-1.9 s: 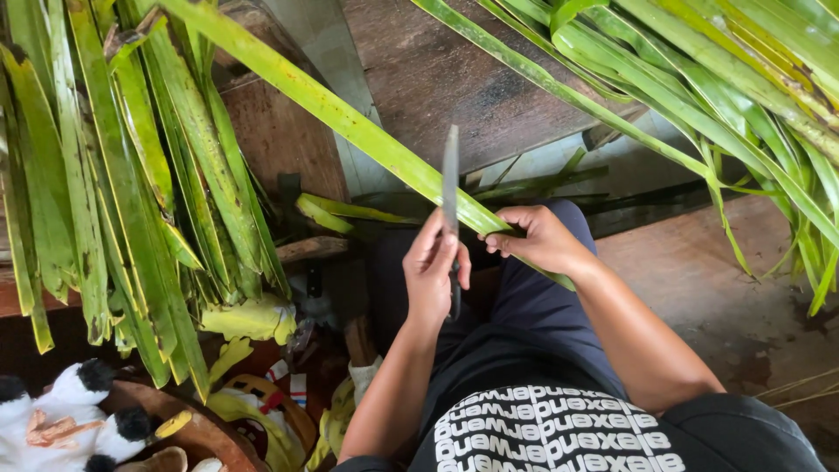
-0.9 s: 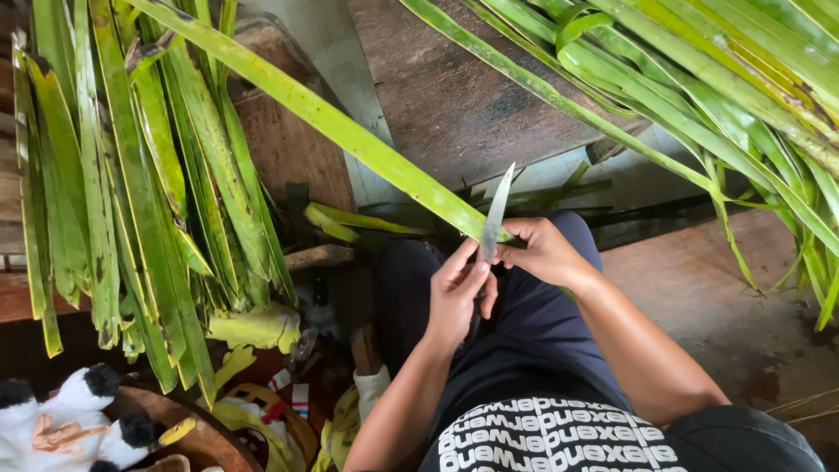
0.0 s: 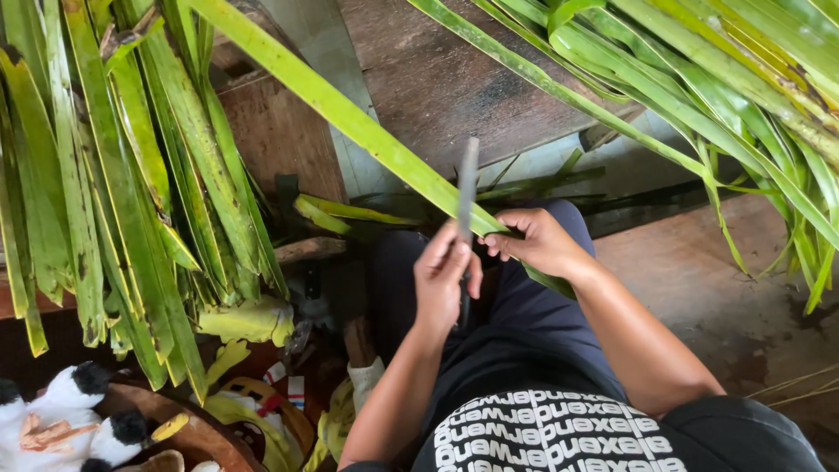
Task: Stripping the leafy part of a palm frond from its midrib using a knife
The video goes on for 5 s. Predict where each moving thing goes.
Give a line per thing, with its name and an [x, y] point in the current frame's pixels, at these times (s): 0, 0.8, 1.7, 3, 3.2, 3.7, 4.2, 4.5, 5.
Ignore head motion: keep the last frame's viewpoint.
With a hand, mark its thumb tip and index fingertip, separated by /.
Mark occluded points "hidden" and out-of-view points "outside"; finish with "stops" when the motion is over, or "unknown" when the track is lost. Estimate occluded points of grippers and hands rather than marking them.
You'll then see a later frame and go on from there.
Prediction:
knife with black handle: [465, 226] [461, 223] [456, 218] [495, 241] [497, 237] [496, 237] [497, 234] [496, 228] [493, 225]
long green palm leaflet: [400, 160] [394, 160] [394, 166] [366, 173] [372, 175] [390, 187] [409, 198] [414, 196] [435, 196]
left hand: [461, 244]/[454, 210] [459, 241]/[452, 208] [455, 238]/[443, 200] [489, 253]/[485, 222] [491, 251]/[487, 221] [492, 247]/[489, 224] [493, 243]/[493, 224] [489, 243]/[488, 222] [486, 242]/[482, 217]
right hand: [489, 243]/[491, 247] [491, 242]/[491, 244] [491, 239]/[492, 247] [508, 233]/[519, 237] [505, 231]/[522, 237] [505, 233]/[512, 226] [509, 234]/[509, 227] [504, 234]/[506, 231] [501, 232]/[504, 235]

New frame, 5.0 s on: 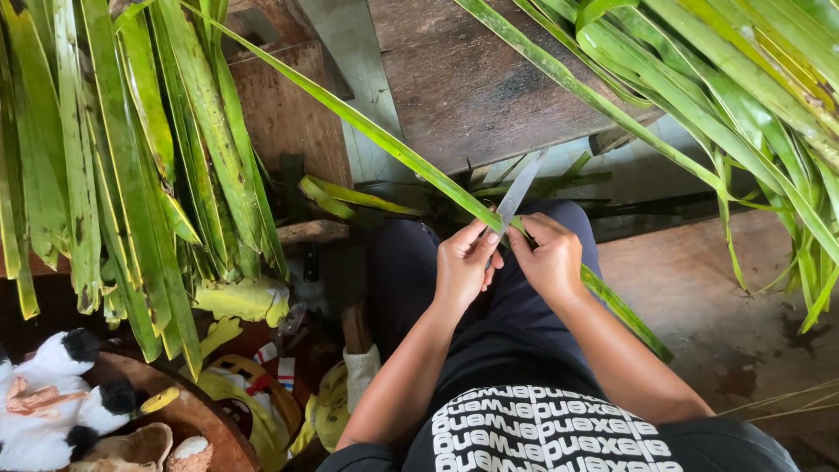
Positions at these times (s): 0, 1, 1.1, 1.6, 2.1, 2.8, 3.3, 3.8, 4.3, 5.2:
knife with black handle: [502, 220] [477, 201] [480, 201] [500, 219] [491, 207] [488, 207] [476, 200] [495, 207] [496, 207] [474, 196]
long green palm leaflet: [446, 186] [442, 187] [442, 189] [470, 191] [469, 196] [464, 198] [458, 202] [465, 197] [465, 202] [456, 208]
left hand: [494, 237]/[491, 212] [475, 213]/[481, 201] [473, 216]/[480, 203] [491, 236]/[488, 200] [481, 225]/[479, 194] [481, 226]/[482, 199] [469, 219]/[472, 195] [486, 231]/[486, 192] [484, 232]/[485, 199] [469, 214]/[481, 209]
right hand: [510, 228]/[513, 232] [500, 230]/[501, 226] [501, 230]/[502, 224] [506, 226]/[506, 224] [500, 226]/[494, 224] [505, 238]/[499, 228] [497, 242]/[495, 228] [499, 223]/[495, 215] [498, 227]/[495, 220] [498, 236]/[486, 231]

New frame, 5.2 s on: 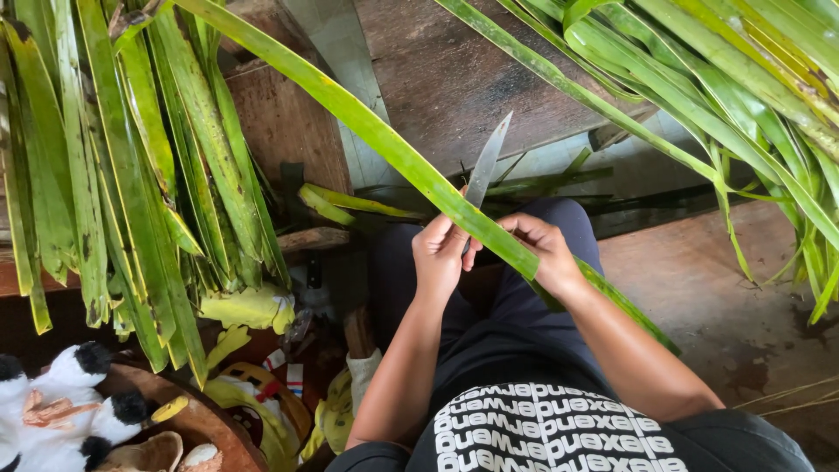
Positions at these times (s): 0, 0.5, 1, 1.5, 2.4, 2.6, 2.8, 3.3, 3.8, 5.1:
knife with black handle: [475, 197] [492, 207] [493, 213] [483, 200] [493, 213] [493, 211] [482, 201] [490, 202] [486, 210] [481, 209]
long green palm leaflet: [459, 210] [475, 215] [477, 219] [472, 219] [477, 221] [478, 222] [472, 221] [480, 220] [477, 224] [477, 227]
left hand: [471, 214]/[482, 209] [484, 228]/[493, 204] [483, 232]/[490, 206] [475, 220]/[482, 195] [484, 232]/[488, 204] [483, 230]/[487, 203] [474, 219]/[488, 216] [481, 222]/[492, 215] [478, 231]/[479, 206] [474, 221]/[488, 223]
right hand: [502, 235]/[490, 231] [485, 227]/[483, 220] [493, 226]/[486, 225] [504, 232]/[496, 229] [488, 228]/[487, 229] [490, 229]/[488, 230] [500, 231]/[493, 230] [497, 228]/[493, 216] [489, 235]/[484, 228] [510, 243]/[505, 241]

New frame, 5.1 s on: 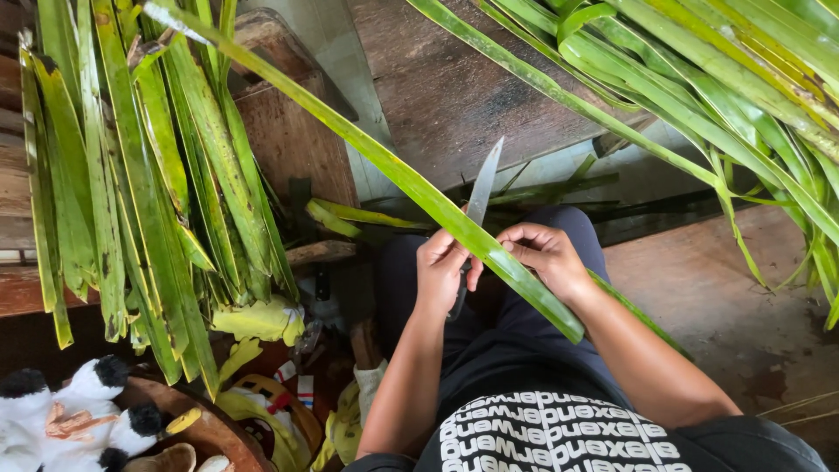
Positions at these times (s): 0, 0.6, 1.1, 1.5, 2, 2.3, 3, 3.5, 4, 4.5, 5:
knife with black handle: [475, 218] [496, 226] [498, 228] [491, 219] [494, 213] [486, 212] [465, 210] [487, 219] [475, 214] [487, 219] [494, 225]
long green palm leaflet: [472, 236] [485, 242] [488, 244] [481, 233] [489, 228] [482, 231] [469, 232] [482, 237] [473, 235] [482, 238] [484, 238]
left hand: [468, 230]/[482, 231] [489, 240]/[498, 257] [485, 246]/[486, 215] [482, 238]/[482, 204] [478, 234]/[483, 207] [473, 234]/[476, 207] [459, 224]/[473, 224] [480, 237]/[493, 239] [469, 232]/[479, 223] [483, 240]/[490, 223] [486, 240]/[489, 216]
right hand: [506, 251]/[501, 249] [492, 250]/[490, 239] [495, 248]/[492, 244] [491, 238]/[488, 234] [495, 217]/[496, 216] [492, 224]/[491, 220] [494, 237]/[488, 230] [490, 232]/[486, 225] [499, 241]/[493, 235] [488, 241]/[483, 232] [503, 236]/[500, 232]

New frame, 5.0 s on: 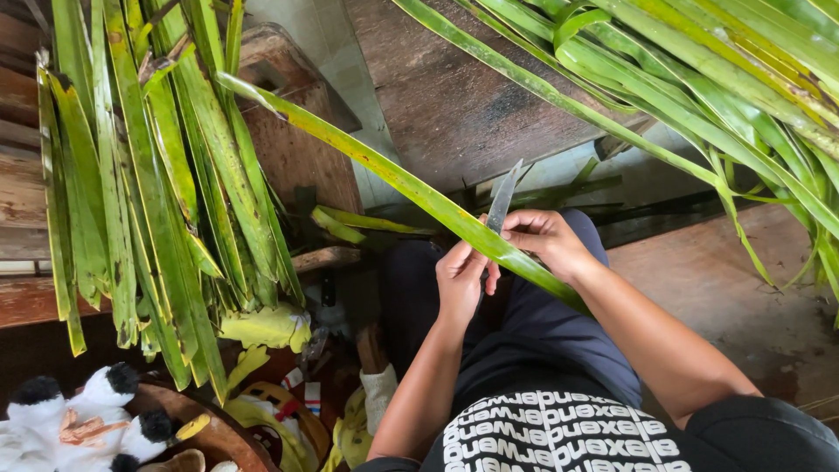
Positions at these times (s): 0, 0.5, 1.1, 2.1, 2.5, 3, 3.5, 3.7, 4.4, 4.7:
knife with black handle: [494, 227] [469, 215] [494, 228] [474, 220] [489, 219] [486, 212] [464, 212] [464, 214] [467, 217] [478, 224]
long green palm leaflet: [485, 240] [475, 239] [486, 242] [476, 241] [487, 240] [488, 237] [475, 241] [475, 245] [482, 278] [484, 279]
left hand: [486, 243]/[488, 219] [466, 232]/[472, 216] [487, 241]/[499, 235] [470, 235]/[484, 236] [483, 233]/[498, 234] [480, 229]/[486, 212] [459, 229]/[462, 214] [461, 233]/[467, 220] [464, 238]/[456, 216] [480, 241]/[474, 216]
right hand: [503, 238]/[501, 234] [509, 245]/[503, 240] [493, 234]/[489, 235] [509, 245]/[502, 241] [493, 229]/[488, 226] [503, 230]/[499, 230] [496, 238]/[492, 237] [489, 233]/[483, 230] [495, 234]/[489, 230] [489, 228]/[482, 224]

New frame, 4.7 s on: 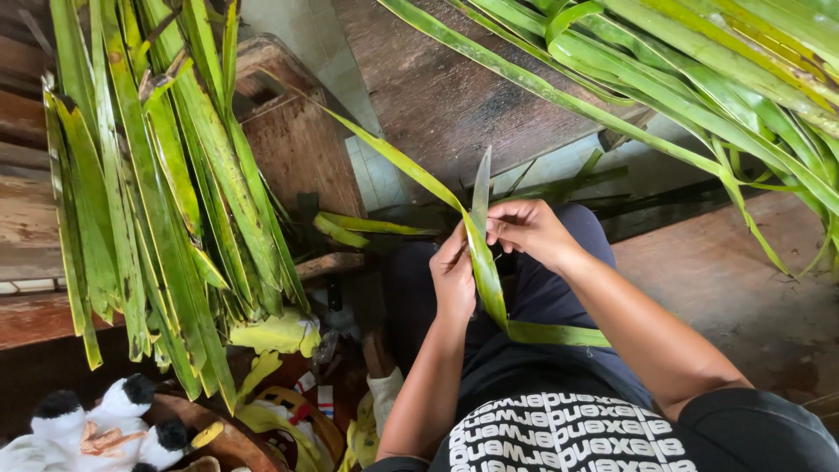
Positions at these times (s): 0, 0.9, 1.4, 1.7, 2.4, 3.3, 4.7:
knife with black handle: [478, 223] [463, 218] [478, 218] [478, 218] [462, 214] [478, 215] [478, 215]
long green palm leaflet: [486, 278] [480, 288] [487, 287] [488, 287] [477, 289] stops
left hand: [481, 240]/[474, 215] [463, 242]/[455, 218] [472, 243]/[465, 219] [474, 241]/[467, 217] [460, 234]/[451, 212] [473, 238]/[465, 217] [469, 239]/[466, 215]

